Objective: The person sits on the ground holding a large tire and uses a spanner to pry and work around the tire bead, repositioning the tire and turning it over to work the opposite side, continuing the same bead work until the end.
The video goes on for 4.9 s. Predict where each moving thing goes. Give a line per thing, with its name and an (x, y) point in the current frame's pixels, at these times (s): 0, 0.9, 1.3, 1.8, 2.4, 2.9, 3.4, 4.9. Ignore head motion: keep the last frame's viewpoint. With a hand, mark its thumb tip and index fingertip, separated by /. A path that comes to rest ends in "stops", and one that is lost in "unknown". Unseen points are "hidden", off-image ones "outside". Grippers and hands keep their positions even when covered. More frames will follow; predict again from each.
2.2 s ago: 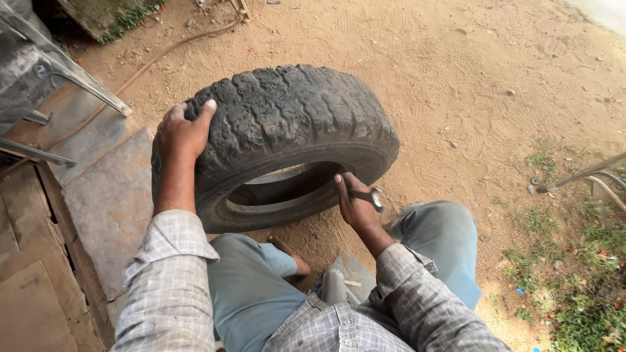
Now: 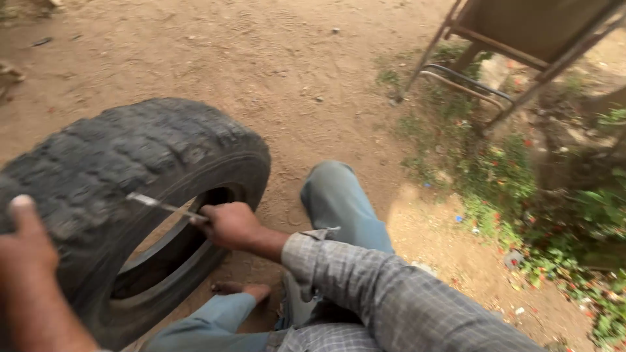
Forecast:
large worn black tire: (132, 220) (127, 220) (122, 222) (95, 240) (86, 232) (85, 250) (83, 253) (80, 253)
steel open-ended spanner: (171, 209) (246, 215) (224, 195) (138, 196) (52, 141) hidden hidden hidden
left hand: (24, 200)/(15, 240) (29, 206)/outside (28, 213)/outside (24, 204)/outside (71, 257)/(52, 255) (122, 245)/(132, 234) (155, 222)/(102, 247) (107, 245)/(138, 222)
right hand: (193, 224)/(208, 222) (206, 210)/(219, 214) (209, 208)/(227, 216) (107, 166)/(85, 158) (75, 139)/(45, 133) (46, 138)/(61, 134) (52, 129)/(64, 126) (62, 130)/(74, 137)

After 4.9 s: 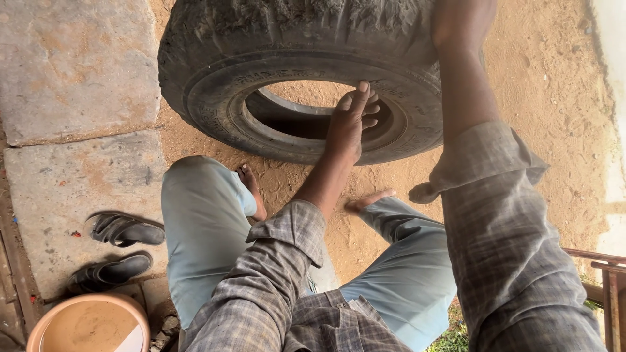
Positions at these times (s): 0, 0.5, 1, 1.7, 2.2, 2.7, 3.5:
large worn black tire: (311, 54) (308, 57) (311, 60) (314, 64) (344, 66) (383, 70) (420, 102)
left hand: (364, 88)/(373, 96) (376, 96)/(384, 99) (382, 99)/(390, 102) (396, 137)/(398, 146) (242, 111)/(242, 103) (308, 95)/(244, 49) (333, 79)/(304, 20)

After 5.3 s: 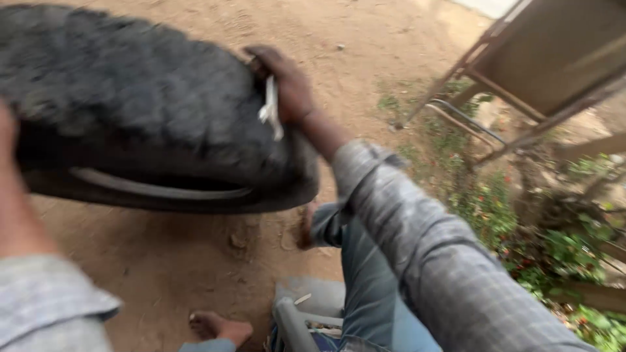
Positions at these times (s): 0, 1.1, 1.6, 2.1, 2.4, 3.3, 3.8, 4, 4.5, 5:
large worn black tire: (152, 112) (166, 177) (165, 169) (168, 200) (173, 233) (148, 194) (159, 185) (207, 166) (234, 186) (235, 186)
steel open-ended spanner: (271, 98) (333, 100) (289, 64) (298, 135) (236, 177) (296, 178) (294, 182) (321, 115) (314, 69) (254, 246)
left hand: (31, 49)/(22, 42) (28, 263)/outside (135, 268)/(148, 242) (124, 268)/(153, 231) (132, 269)/(156, 234) (81, 229)/(107, 193) (98, 255)/(130, 223) (92, 263)/(64, 258) (201, 159)/(112, 145) (188, 169)/(104, 151)
right hand: (260, 71)/(247, 50) (289, 88)/(282, 83) (291, 77)/(287, 82) (288, 152)/(285, 158) (264, 200)/(264, 202) (278, 186)/(271, 169) (294, 160)/(284, 148) (325, 108)/(311, 93) (318, 77)/(312, 71) (263, 259)/(275, 261)

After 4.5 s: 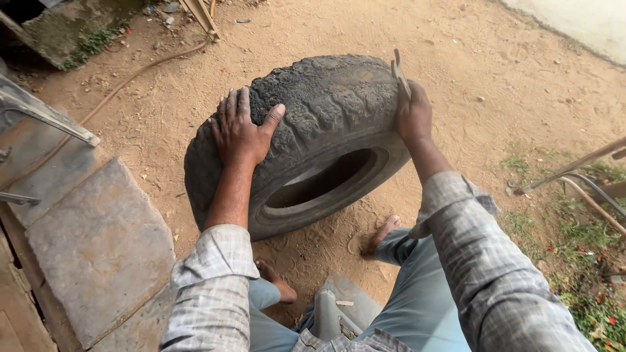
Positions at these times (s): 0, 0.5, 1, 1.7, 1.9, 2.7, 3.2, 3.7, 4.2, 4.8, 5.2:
large worn black tire: (301, 147) (302, 146) (287, 153) (294, 152) (294, 152) (295, 148) (295, 151) (298, 151) (299, 151) (289, 157) (288, 155)
steel open-ended spanner: (403, 81) (297, 199) (324, 257) (330, 248) (298, 200) (343, 239) (322, 182) (366, 224) (326, 179) (337, 239) (324, 200)
left hand: (284, 112)/(242, 88) (275, 116)/(237, 91) (273, 114)/(238, 93) (269, 115)/(234, 93) (268, 115)/(232, 93) (264, 114)/(228, 92) (261, 114)/(226, 92) (263, 116)/(227, 95) (259, 117)/(224, 96) (261, 104)/(204, 103) (239, 113)/(195, 109)
right hand: (404, 88)/(402, 84) (297, 210)/(307, 222) (287, 217)/(293, 226) (296, 208)/(299, 216) (300, 209)/(308, 216) (311, 205)/(315, 216) (317, 193)/(322, 207) (330, 190)/(328, 203) (316, 199)/(323, 212) (308, 207)/(310, 214) (304, 202)/(307, 211)

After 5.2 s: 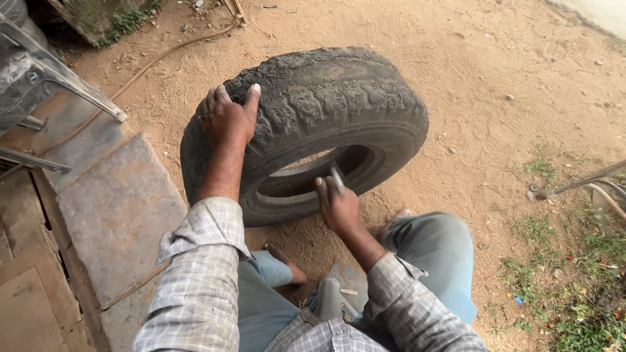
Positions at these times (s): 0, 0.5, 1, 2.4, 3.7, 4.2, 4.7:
large worn black tire: (304, 135) (301, 137) (294, 138) (292, 140) (284, 145) (281, 145) (277, 143)
steel open-ended spanner: (337, 181) (335, 196) (314, 189) (337, 164) (303, 219) (308, 201) (296, 182)
left hand: (259, 90)/(216, 85) (251, 92)/(211, 87) (250, 91)/(210, 87) (250, 92)/(211, 87) (246, 97)/(222, 85) (237, 100)/(215, 90) (225, 105)/(204, 96)
right hand: (318, 182)/(320, 191) (313, 185)/(320, 195) (311, 182)/(318, 190) (326, 178)/(331, 191) (293, 208)/(300, 206) (298, 194)/(306, 200) (298, 187)/(309, 195)

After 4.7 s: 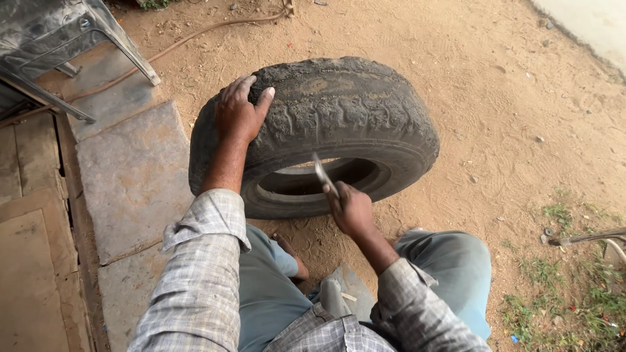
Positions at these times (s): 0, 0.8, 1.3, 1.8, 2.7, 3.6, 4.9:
large worn black tire: (314, 138) (301, 141) (298, 141) (297, 140) (315, 138) (319, 135) (312, 136)
steel open-ended spanner: (327, 179) (328, 185) (322, 198) (337, 170) (361, 179) (374, 181) (342, 195)
left hand: (272, 92)/(252, 79) (273, 87)/(225, 77) (263, 93)/(225, 82) (260, 93)/(224, 81) (297, 85)/(263, 70) (298, 82)/(266, 69) (278, 85)/(250, 73)
right hand: (328, 185)/(336, 195) (330, 213)/(337, 221) (321, 197)/(328, 199) (334, 184)/(340, 191) (345, 177)/(347, 178) (351, 179)/(350, 173) (331, 188)/(333, 183)

